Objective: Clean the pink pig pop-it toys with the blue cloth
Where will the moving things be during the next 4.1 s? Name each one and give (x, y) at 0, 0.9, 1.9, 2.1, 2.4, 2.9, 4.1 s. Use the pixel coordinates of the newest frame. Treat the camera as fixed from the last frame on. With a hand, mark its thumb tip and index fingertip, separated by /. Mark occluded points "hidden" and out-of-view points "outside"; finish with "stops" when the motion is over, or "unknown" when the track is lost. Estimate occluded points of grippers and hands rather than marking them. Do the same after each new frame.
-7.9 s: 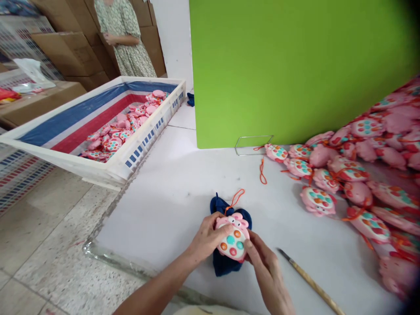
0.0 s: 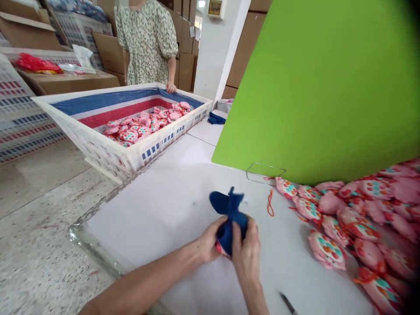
blue cloth: (231, 220) (261, 223) stops
pink pig pop-it toy: (222, 249) (250, 241) (250, 256) (249, 255) (247, 254) (248, 256) (248, 260)
left hand: (232, 216)/(243, 231) (255, 256)/(246, 236) (254, 246)/(244, 249) (252, 245)/(243, 247) (253, 246)/(242, 247) (253, 247)/(244, 248) (256, 254)/(248, 248)
right hand: (241, 224)/(242, 217) (264, 250)/(257, 237) (264, 262)/(259, 247) (268, 263)/(258, 247) (263, 260)/(257, 246) stops

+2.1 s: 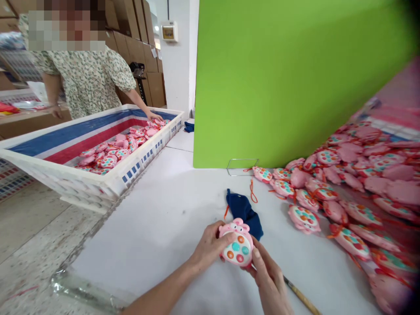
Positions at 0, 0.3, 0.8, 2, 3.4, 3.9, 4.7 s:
blue cloth: (244, 212) (244, 212) (244, 212) (244, 212) (230, 214) (232, 228) (232, 228)
pink pig pop-it toy: (237, 243) (236, 243) (238, 244) (237, 248) hidden (228, 240) (231, 245)
right hand: (252, 244)/(245, 233) (248, 243)/(244, 233) (251, 244)/(245, 234) (249, 242)/(245, 233) (231, 214)/(232, 212) (234, 253)/(231, 235) (230, 248)/(226, 236)

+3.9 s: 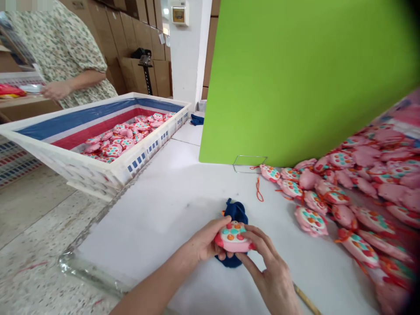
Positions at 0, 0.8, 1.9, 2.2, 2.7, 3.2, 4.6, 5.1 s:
pink pig pop-it toy: (234, 237) (236, 243) (258, 250) (245, 257) (241, 271) (241, 279) (202, 255) hidden
left hand: (234, 218)/(241, 230) (233, 227)/(239, 245) (227, 245)/(227, 236) (244, 263)/(239, 246) (245, 263)/(234, 257) (243, 274)/(236, 260) (211, 269)/(198, 233) (201, 217)/(197, 205)
right hand: (240, 251)/(238, 233) (236, 245)/(232, 233) (252, 266)/(252, 260) (267, 286)/(263, 274) (264, 287)/(255, 265) (248, 293)/(249, 263) unknown

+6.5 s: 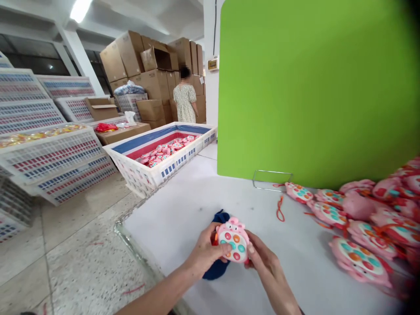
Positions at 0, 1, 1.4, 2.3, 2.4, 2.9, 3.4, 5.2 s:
pink pig pop-it toy: (233, 242) (177, 150) hidden hidden hidden hidden hidden hidden
pink pig pop-it toy: outside outside outside (228, 235) (231, 238) (231, 234) (220, 237) hidden
left hand: (235, 247)/(228, 233) (178, 150)/(180, 157) (230, 236)/(231, 231) (230, 239)/(228, 231) (227, 234)/(228, 235) (231, 241)/(231, 228) (211, 242)/(220, 225) (232, 241)/(235, 242)
right hand: (246, 242)/(239, 232) (277, 243)/(272, 238) unknown

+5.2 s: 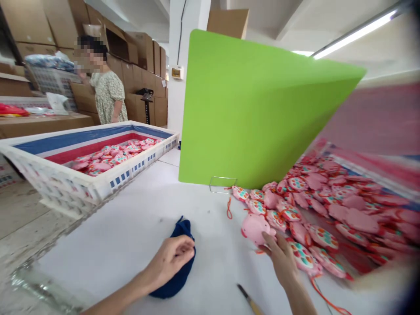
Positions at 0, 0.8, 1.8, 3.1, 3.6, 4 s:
pink pig pop-it toy: hidden (201, 246) (191, 247) (187, 251) hidden hidden
left hand: (195, 248)/(196, 249) (198, 254)/(193, 229) (187, 240)/(188, 236) (191, 264)/(185, 244) unknown

